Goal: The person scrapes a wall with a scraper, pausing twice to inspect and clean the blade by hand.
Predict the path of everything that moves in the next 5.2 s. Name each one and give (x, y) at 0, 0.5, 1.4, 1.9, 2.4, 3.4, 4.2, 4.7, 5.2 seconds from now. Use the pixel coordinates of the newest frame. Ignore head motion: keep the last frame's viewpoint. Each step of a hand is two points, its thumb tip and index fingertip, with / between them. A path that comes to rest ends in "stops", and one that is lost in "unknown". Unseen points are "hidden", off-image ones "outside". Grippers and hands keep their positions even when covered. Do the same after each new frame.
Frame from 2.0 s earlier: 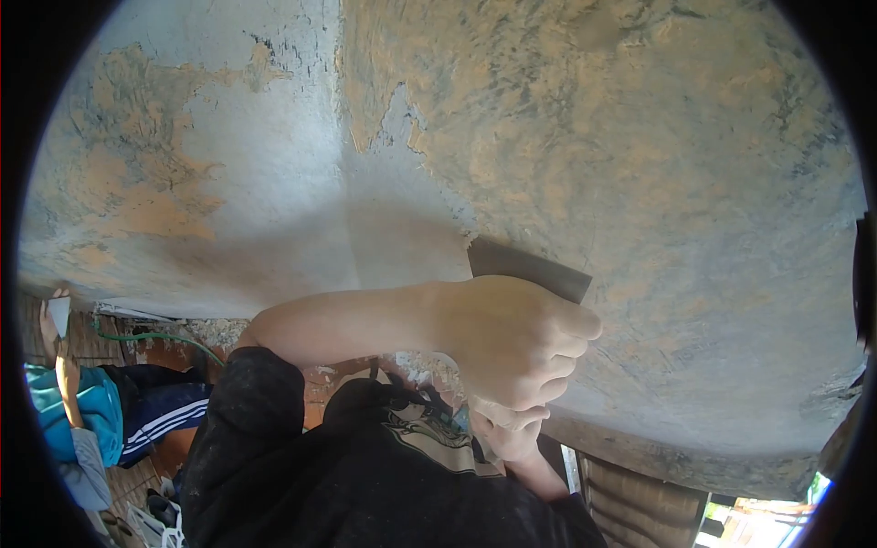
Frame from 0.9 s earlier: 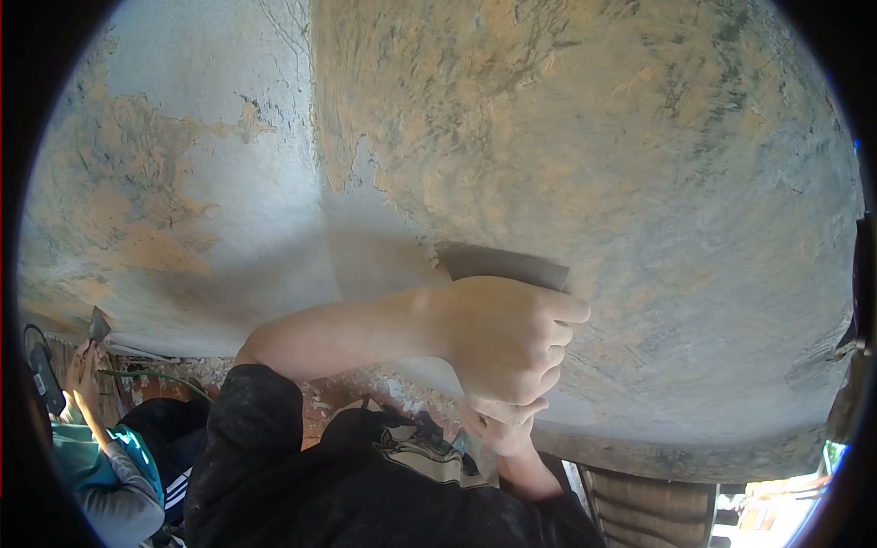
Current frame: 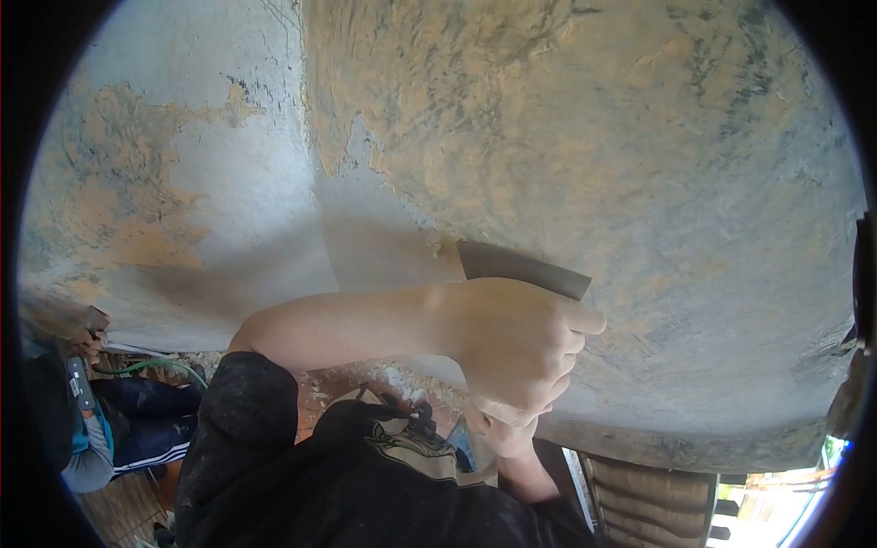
metal scraper with yellow wooden handle: (521, 270) (499, 270) (492, 254) (491, 246) (477, 256) (505, 263) (466, 244) (480, 256) (463, 231)
left hand: (537, 391)/(513, 367) (523, 398)/(499, 369) (513, 388)/(488, 356) (524, 383)/(498, 351) (528, 380)/(493, 350) (541, 384)/(510, 360) (514, 375)/(481, 352) (525, 351)/(495, 333) (535, 335)/(489, 320)
right hand: (470, 404)/(474, 378) (458, 420)/(469, 387) (455, 398)/(455, 393) (468, 377)/(466, 401) (443, 394)/(449, 376) (482, 380)/(475, 393) (470, 385)/(468, 392) (492, 376)/(483, 379) (484, 360)/(475, 391)

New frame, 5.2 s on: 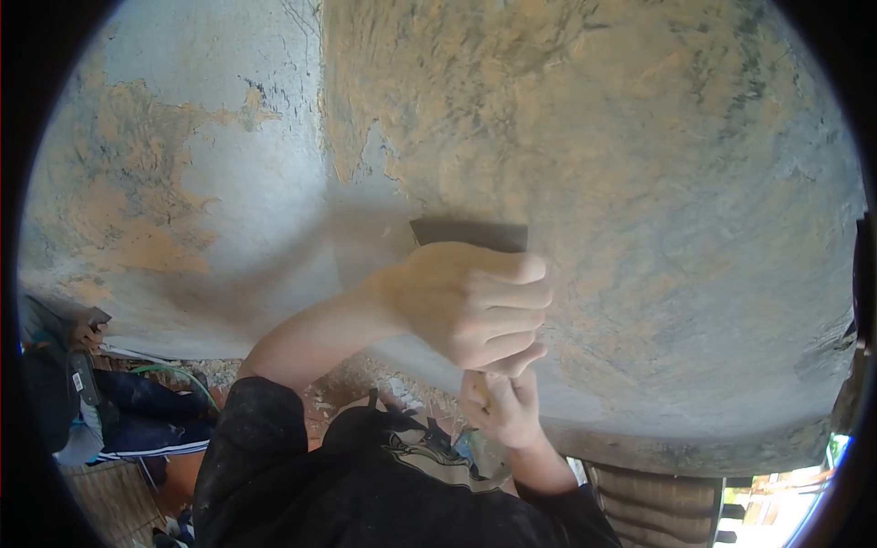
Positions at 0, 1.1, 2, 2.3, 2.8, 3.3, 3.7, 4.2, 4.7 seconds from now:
metal scraper with yellow wooden handle: (471, 237) (473, 243) (467, 242) (463, 242) (456, 226) (456, 218) (455, 205) (467, 233) (474, 211)
left hand: (543, 336)/(498, 322) (552, 332)/(514, 326) (505, 348)/(474, 326) (494, 338)/(471, 324) (498, 323)/(469, 310) (484, 317)/(464, 302) (489, 316)/(463, 296) (494, 316)/(467, 302) (513, 315)/(486, 296)
right hand: (492, 364)/(483, 395) (519, 365)/(512, 395) (468, 371)/(461, 385) (461, 363)/(452, 393) (448, 352)/(433, 386) (443, 345)/(426, 372) (446, 334)/(422, 366) (447, 342)/(425, 375) (458, 341)/(444, 369)

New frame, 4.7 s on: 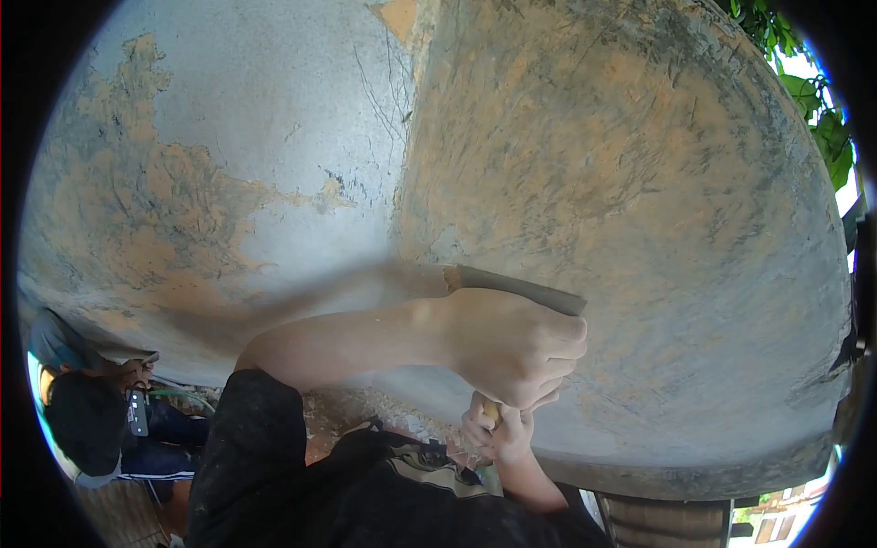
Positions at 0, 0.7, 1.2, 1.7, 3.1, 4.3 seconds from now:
metal scraper with yellow wooden handle: (518, 288) (538, 263) (534, 277) (525, 292) (510, 275) (516, 272)
left hand: (553, 379)/(531, 364) (565, 373)/(540, 357) (551, 389)/(534, 366) (539, 392)/(518, 370) (519, 363)/(495, 350) (520, 371)/(502, 355)
right hand: (503, 397)/(485, 418) (526, 395)/(491, 417) (523, 401)/(489, 421) (489, 412)/(474, 431) (464, 385)/(436, 413) (472, 386)/(434, 379)

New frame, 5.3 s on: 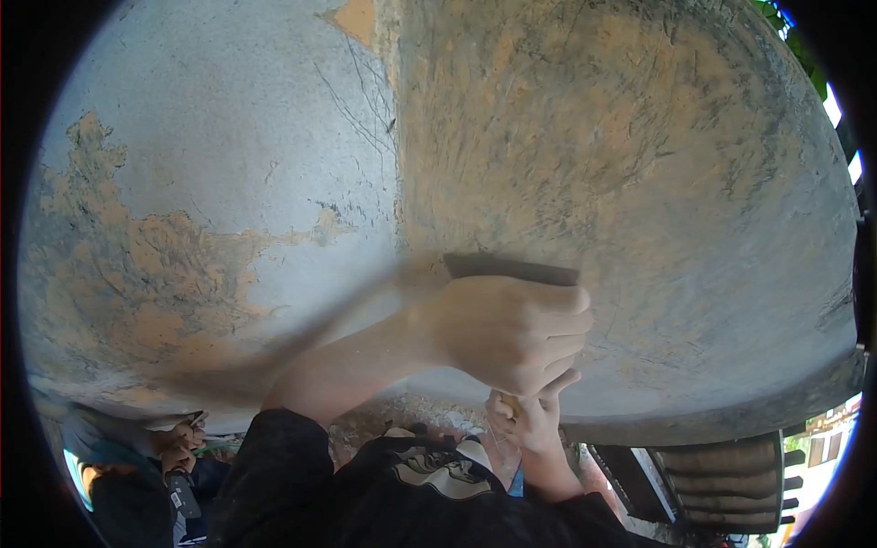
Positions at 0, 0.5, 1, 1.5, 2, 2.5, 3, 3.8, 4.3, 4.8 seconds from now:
metal scraper with yellow wooden handle: (510, 270) (494, 282) (493, 295) (488, 286) (485, 290) (496, 294) (489, 251) (474, 272) (478, 291) (500, 278)
left hand: (559, 360)/(535, 348) (526, 355)/(504, 353) (532, 363)/(516, 363) (531, 351)/(515, 350) (534, 359)/(521, 355) (535, 358)/(525, 353) (555, 330)/(528, 327) (540, 343)/(508, 344) (541, 360)/(506, 357) (553, 347)/(509, 352)
right hand: (513, 381)/(502, 394) (486, 384)/(459, 398) (500, 385)/(479, 396) (499, 376)/(479, 395) (494, 387)/(482, 406) (505, 385)/(489, 400) (500, 368)/(480, 388) (506, 372)/(493, 407) (485, 390)/(474, 408) (500, 374)/(486, 400)

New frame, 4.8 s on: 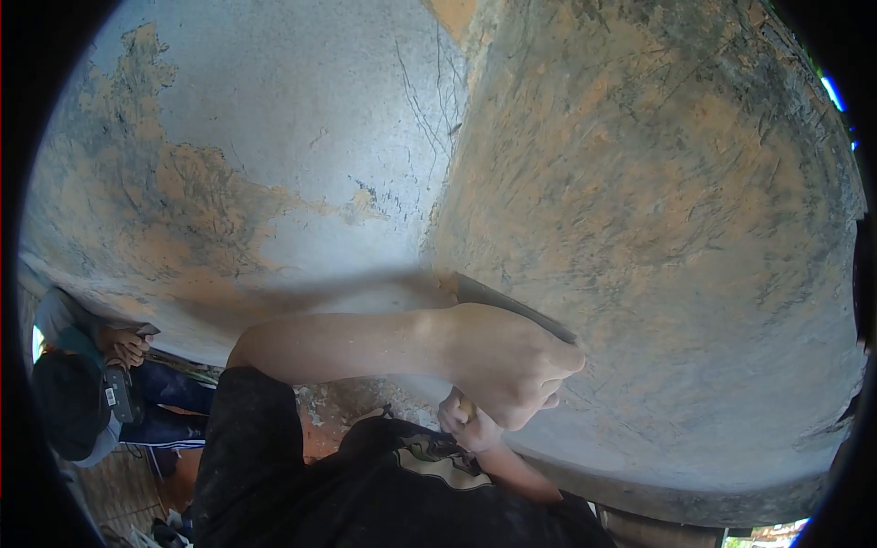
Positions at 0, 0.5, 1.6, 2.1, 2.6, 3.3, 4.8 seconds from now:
metal scraper with yellow wooden handle: (513, 304) (531, 287) (523, 297) (451, 456) outside outside hidden
left hand: (543, 388)/(499, 380) (554, 382)/(496, 381) (548, 401)/(512, 381) (445, 451)/(445, 439) (510, 455)/(505, 451) outside outside
right hand: (483, 396)/(461, 416) (488, 395)/(455, 413) (491, 398)/(445, 415) (451, 477)/(444, 480) outside outside unknown

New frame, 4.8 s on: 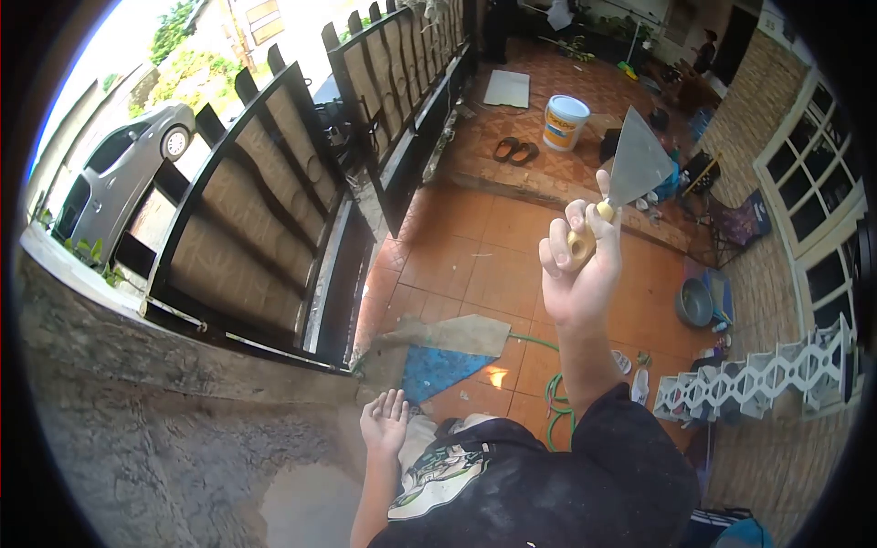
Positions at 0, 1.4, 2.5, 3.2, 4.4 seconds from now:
metal scraper with yellow wooden handle: (634, 167) (605, 382) (554, 426) (500, 381) outside
left hand: (375, 401)/(382, 394) (447, 458)/(467, 435) (566, 489)/(587, 466) (521, 446)/(537, 425) unknown
right hand: (597, 209)/(603, 174) (535, 504)/(544, 464) (520, 527)/(518, 495) (478, 486)/(480, 454) outside

